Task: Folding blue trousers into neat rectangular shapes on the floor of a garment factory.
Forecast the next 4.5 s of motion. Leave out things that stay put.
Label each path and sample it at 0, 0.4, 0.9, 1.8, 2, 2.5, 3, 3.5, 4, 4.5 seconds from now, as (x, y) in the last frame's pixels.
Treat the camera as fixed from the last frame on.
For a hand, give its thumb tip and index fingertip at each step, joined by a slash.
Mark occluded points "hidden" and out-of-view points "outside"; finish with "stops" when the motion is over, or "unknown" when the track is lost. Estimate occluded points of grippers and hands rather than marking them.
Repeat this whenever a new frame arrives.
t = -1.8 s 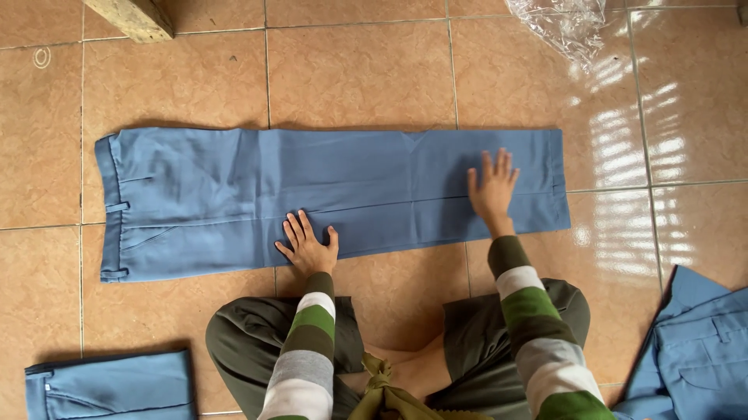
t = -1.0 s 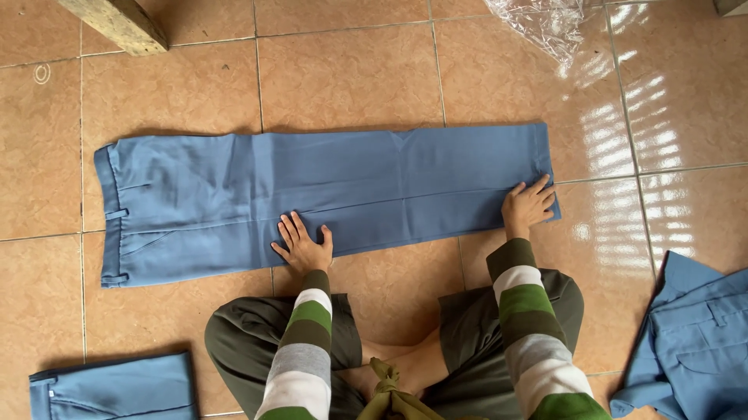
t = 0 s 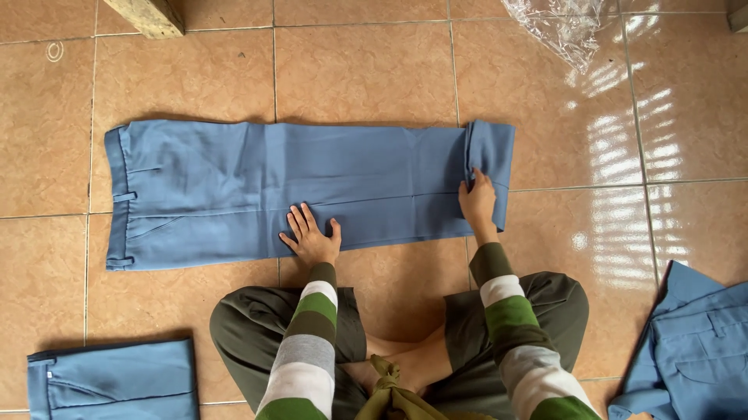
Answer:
blue trousers: (313, 190) (299, 191) (303, 189) (341, 184) (335, 185) (320, 186) stops
left hand: (332, 221)/(303, 203) (333, 222)/(304, 204) (332, 224)/(309, 205) (330, 224)/(311, 206) (331, 225)/(311, 206) (329, 226)/(311, 207) (331, 227)/(322, 209) (332, 226)/(330, 211) stops
right hand: (464, 183)/(474, 170) (406, 194)/(414, 177) (409, 196)/(420, 176) (421, 187)/(431, 171) (376, 198)/(383, 178) (335, 218)/(343, 187) (349, 208)/(357, 177) (424, 183)/(441, 159) (337, 195)/(335, 170) (431, 155)/(446, 135)

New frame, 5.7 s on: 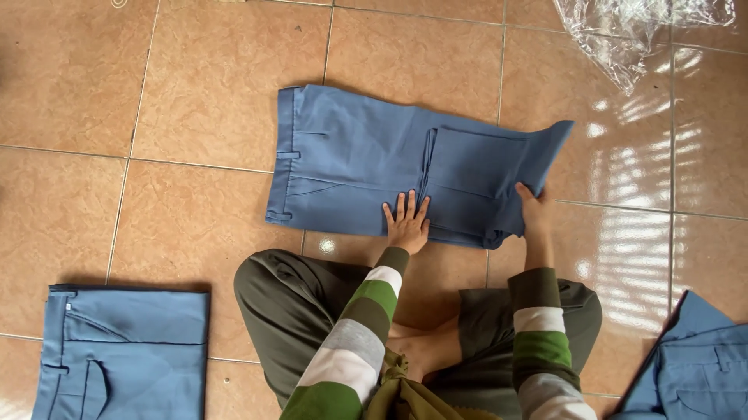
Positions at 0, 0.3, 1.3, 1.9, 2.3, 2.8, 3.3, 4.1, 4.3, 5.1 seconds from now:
blue trousers: (409, 169) (401, 174) (431, 178) (413, 173) (411, 167) (411, 167) (411, 167) (415, 173) (419, 179) (427, 167)
left hand: (427, 222)/(427, 198) (435, 232)/(443, 210) (359, 193)/(355, 180) (348, 188)/(343, 184) (378, 195)/(372, 170) (378, 189)/(369, 164) (379, 188)/(368, 164) (382, 176)/(380, 155) (404, 196)/(392, 171) (381, 158)/(358, 138)
right hand: (513, 187)/(530, 174) (452, 200)/(464, 179) (427, 179)/(439, 167) (346, 212)/(347, 183) (383, 196)/(383, 173) (464, 176)/(483, 159) (372, 171)/(369, 149) (446, 194)/(471, 177) (426, 195)/(444, 198) (466, 170)/(487, 155)

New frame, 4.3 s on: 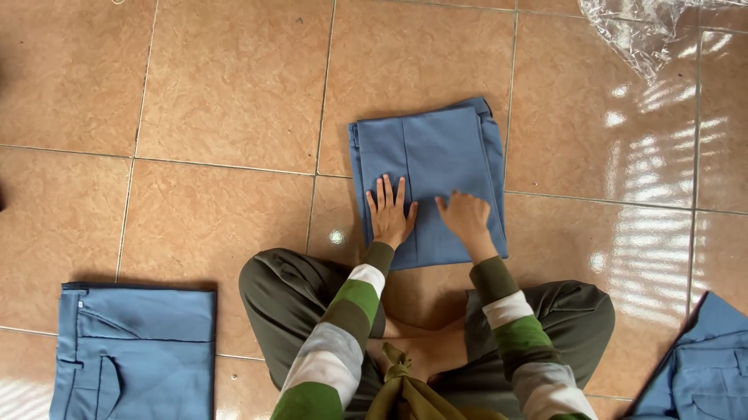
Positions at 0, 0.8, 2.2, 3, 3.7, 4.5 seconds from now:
blue trousers: (430, 184) (439, 173) (444, 183) (474, 165) (425, 171) (425, 171)
left hand: (414, 203)/(402, 177) (391, 163)/(367, 142) (418, 191)/(396, 166) (368, 175)/(368, 164) (413, 197)/(410, 172) (399, 158)/(378, 132)
right hand: (438, 202)/(457, 204) (481, 177)/(504, 160) (481, 185)/(499, 175) (422, 168)/(440, 145) (419, 193)/(429, 171) (430, 165)/(448, 141)

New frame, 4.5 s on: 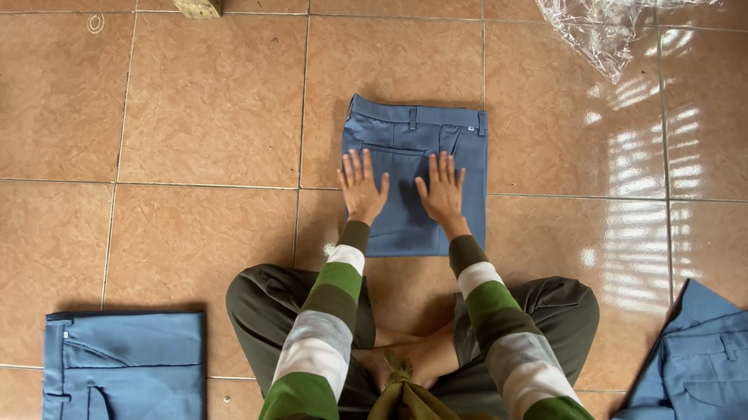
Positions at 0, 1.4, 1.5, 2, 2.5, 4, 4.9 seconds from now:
blue trousers: (415, 178) (415, 178) (415, 178) (421, 186) (432, 183) (125, 262) (102, 404)
left hand: (386, 174)/(364, 149) (365, 166)/(331, 148) (350, 167)/(318, 155) (382, 176)/(365, 183) (383, 163)/(372, 169) (59, 303)/(74, 296) outside
right hand: (417, 178)/(433, 155) (467, 166)/(482, 148) (478, 171)/(487, 166) (460, 186)/(480, 184) (486, 181)/(491, 177) (193, 184)/(198, 165) (172, 329)/(169, 289)

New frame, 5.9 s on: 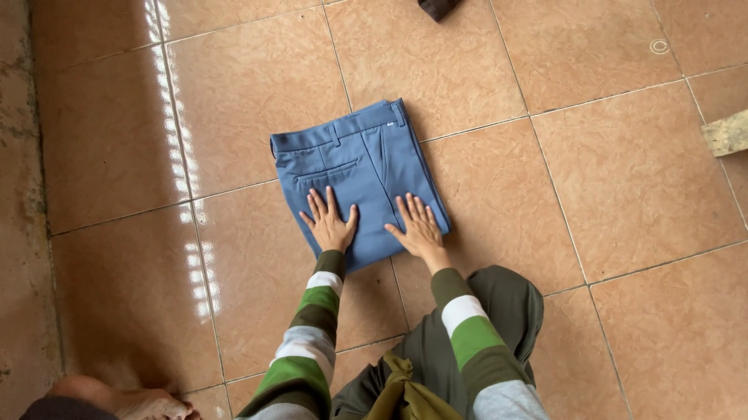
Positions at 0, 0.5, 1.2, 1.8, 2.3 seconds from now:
left hand: (356, 207)/(328, 186) (365, 214)/(349, 188) (339, 200)/(303, 194) (506, 181)/(487, 146) (640, 260)/(646, 217)
right hand: (386, 223)/(398, 198) (387, 200)/(395, 176) (408, 208)/(427, 183) (545, 224)/(600, 212) (647, 317)/(715, 333)

